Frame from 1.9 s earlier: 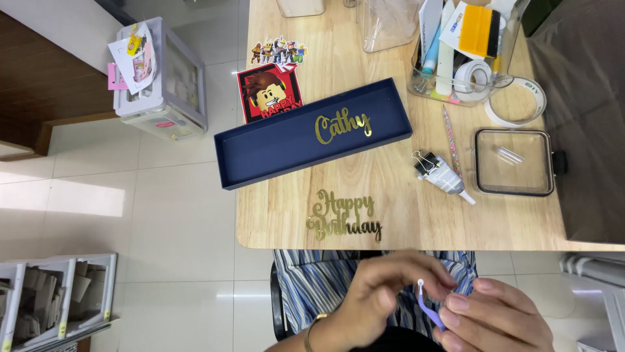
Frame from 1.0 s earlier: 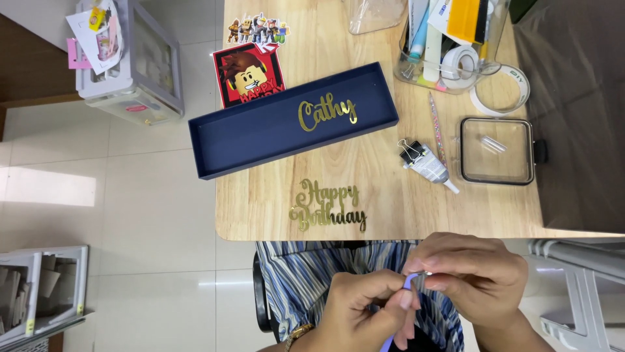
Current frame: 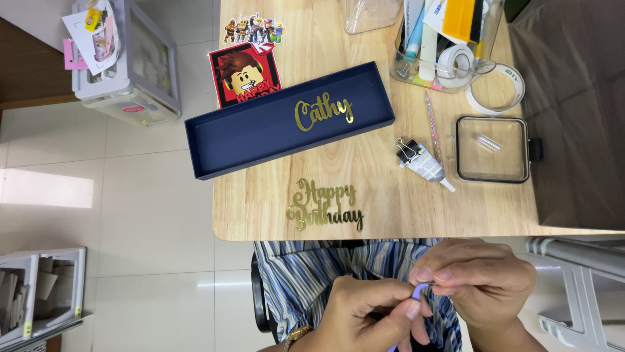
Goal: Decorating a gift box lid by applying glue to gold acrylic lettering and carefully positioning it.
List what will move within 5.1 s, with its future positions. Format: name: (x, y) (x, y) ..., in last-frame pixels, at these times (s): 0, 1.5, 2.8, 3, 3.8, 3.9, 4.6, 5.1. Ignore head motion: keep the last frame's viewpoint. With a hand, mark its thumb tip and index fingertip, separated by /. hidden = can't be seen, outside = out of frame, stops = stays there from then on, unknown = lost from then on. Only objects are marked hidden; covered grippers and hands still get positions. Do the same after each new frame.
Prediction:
purple curved tweezers: (412, 302) (373, 233) (375, 208) (372, 210) (382, 240) (378, 245) (447, 309) (449, 316)
glue tube with black binder clip: (424, 163) (367, 188) (366, 185) (363, 183) (405, 214) (433, 204) (611, 325) (585, 328)
small white glue cap: (447, 185) hidden (429, 228) (426, 199) hidden hidden (428, 189) (428, 189)
tiny acrylic letter dot: (434, 284) (380, 190) hidden hidden (403, 195) (399, 204) (473, 294) (476, 302)
left hand: (419, 300)/(429, 313) (372, 211)/(382, 222) (367, 189)/(383, 198) (358, 185)/(371, 195) (391, 215)/(397, 232) (384, 223)/(393, 239) (455, 316)/(438, 333) (454, 319)/(422, 340)
right hand: (439, 289)/(435, 280) (404, 205)/(396, 181) (417, 227)/(421, 220) (415, 201)/(422, 187) (406, 228)/(395, 212) (430, 219)/(420, 192) outside/(569, 287) (619, 351)/(552, 297)

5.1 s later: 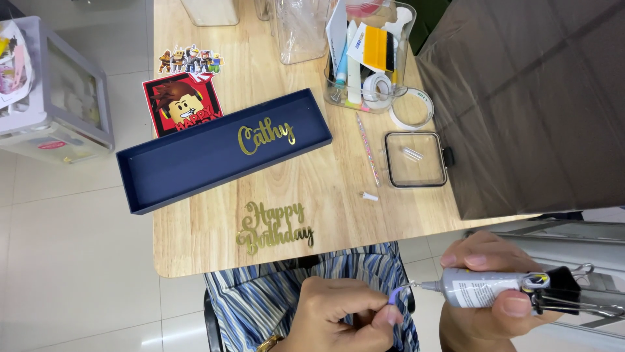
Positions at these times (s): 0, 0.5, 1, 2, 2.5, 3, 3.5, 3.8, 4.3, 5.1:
purple curved tweezers: (393, 301) (391, 300) (391, 298) (386, 296) (328, 308) (320, 296) (306, 286) (303, 233) (290, 232) (289, 233)
glue tube with black binder clip: (493, 288) (490, 287) (490, 290) (463, 313) (353, 197) stops
tiny acrylic letter dot: (412, 284) (410, 283) (408, 282) (403, 279) (357, 263) (329, 271) (296, 245) (284, 234) (271, 241) (270, 242)
left hand: (397, 302)/(373, 329) (397, 302)/(379, 324) (396, 304)/(380, 326) (390, 301)/(380, 322) (339, 278)/(349, 296) (308, 282)/(331, 288) (265, 281)/(284, 266) (255, 251)/(245, 246) (240, 238)/(245, 237) (236, 234)/(242, 233)
right hand: (516, 300)/(469, 269) (516, 297)/(475, 269) (514, 299)/(471, 270) (468, 328)/(456, 283) (342, 205)/(348, 184) (329, 287)/(320, 301) (309, 285)/(304, 294) (307, 234)/(305, 233) (292, 228)/(290, 225) (290, 229)/(290, 226)

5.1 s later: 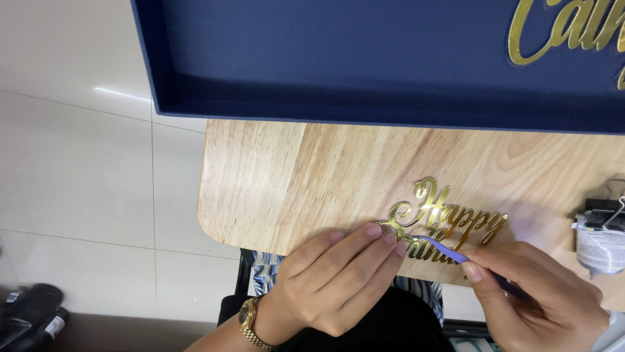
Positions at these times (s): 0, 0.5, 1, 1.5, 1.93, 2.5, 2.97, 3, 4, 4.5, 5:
purple curved tweezers: (462, 260) (462, 261) (464, 262) (464, 264) (462, 264) (459, 261) (462, 260) (466, 261) (536, 260) (521, 261) (523, 275)
gold Happy Birthday lettering: (443, 230) (445, 229) (447, 228) (446, 228) (445, 226) (444, 226) (443, 225) (443, 226) (514, 127) (343, 16) (351, 26)
left hand: (394, 250)/(403, 248) (392, 266)/(405, 244) (399, 255)/(407, 243) (396, 255)/(404, 243) (396, 247)/(399, 243) (390, 255)/(396, 248) stops
right hand: (470, 257)/(467, 245) (471, 256)/(464, 245) (469, 257)/(466, 246) (470, 258)/(467, 245) (470, 261)/(466, 247) (464, 255)/(467, 247) (467, 262)/(473, 248) (469, 264)/(476, 249) (544, 279)/(547, 264) (532, 278)/(529, 264) (537, 291)/(534, 274)

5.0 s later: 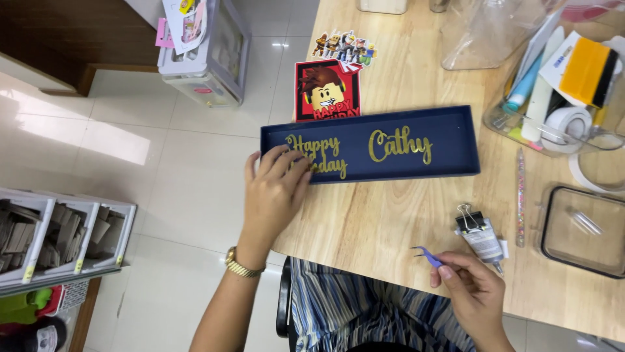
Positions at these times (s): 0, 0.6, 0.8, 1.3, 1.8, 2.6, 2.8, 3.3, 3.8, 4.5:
purple curved tweezers: (434, 261) (552, 303) (608, 282) (562, 274) stops
gold Cathy lettering: (400, 145) (401, 140) (407, 143) (410, 131) (426, 246) (450, 277) (456, 279) (432, 272) (380, 259) (373, 288)
left hand: (308, 172)/(308, 163) (387, 154)/(376, 131) (383, 144)/(380, 132) (379, 139)/(379, 133) (391, 254)/(389, 238) (411, 279)/(405, 263) (413, 283)/(408, 260) (385, 280)/(388, 265) (332, 282)/(337, 268) (353, 283)/(378, 241)
right hand: (442, 268)/(436, 257) (563, 314)/(565, 303) (612, 303)/(623, 291) (569, 278)/(573, 276) (440, 295)/(449, 260) (423, 295)/(426, 274) (425, 295)/(437, 262) (433, 273)/(437, 263) (404, 259)/(394, 256) (381, 312)/(384, 300)

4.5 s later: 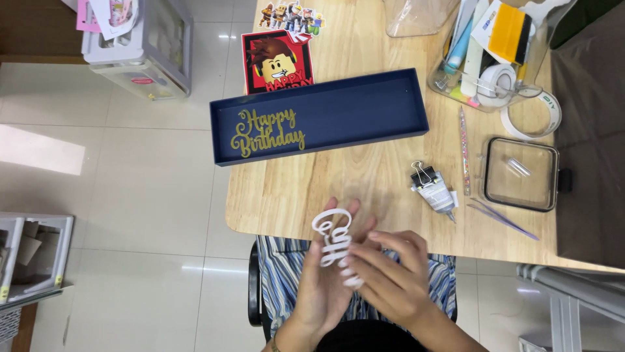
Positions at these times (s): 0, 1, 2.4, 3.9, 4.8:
glue tube with black binder clip: (434, 191) (473, 271) (472, 285) (486, 275) (482, 279)
gold Cathy lettering: (337, 246) (386, 278) (392, 270) (391, 275) (388, 277)
left hand: (315, 241)/(337, 201) (389, 270)/(406, 232) (392, 266)/(412, 239) (389, 267)/(413, 250) (386, 270)/(411, 252)
right hand: (346, 268)/(348, 256) (468, 289)/(493, 254) (458, 303)/(494, 274) (478, 279)/(508, 263) (474, 284)/(503, 269)

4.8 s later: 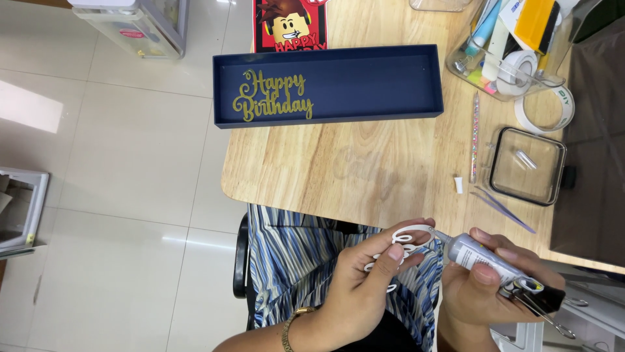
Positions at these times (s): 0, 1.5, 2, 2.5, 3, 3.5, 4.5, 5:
glue tube with black binder clip: (493, 266) (480, 270) (461, 275) (453, 274) (471, 270) (455, 266) (464, 266) (485, 269)
gold Cathy lettering: (400, 255) (393, 248) (395, 251) (395, 256) (398, 257) (397, 254) (397, 253) (427, 252)
left hand: (401, 248)/(426, 232) (392, 239)/(419, 228) (395, 241)/(423, 230) (396, 246)/(422, 234) (397, 247)/(415, 216) (398, 246)/(418, 215) (397, 242)/(418, 213) (419, 243)/(438, 220)
right hand: (491, 269)/(517, 257) (473, 265)/(501, 258) (457, 271)/(480, 265) (446, 272)/(468, 263) (463, 265)/(492, 258) (447, 263)/(471, 253) (455, 261)/(482, 253) (391, 262)/(413, 232)

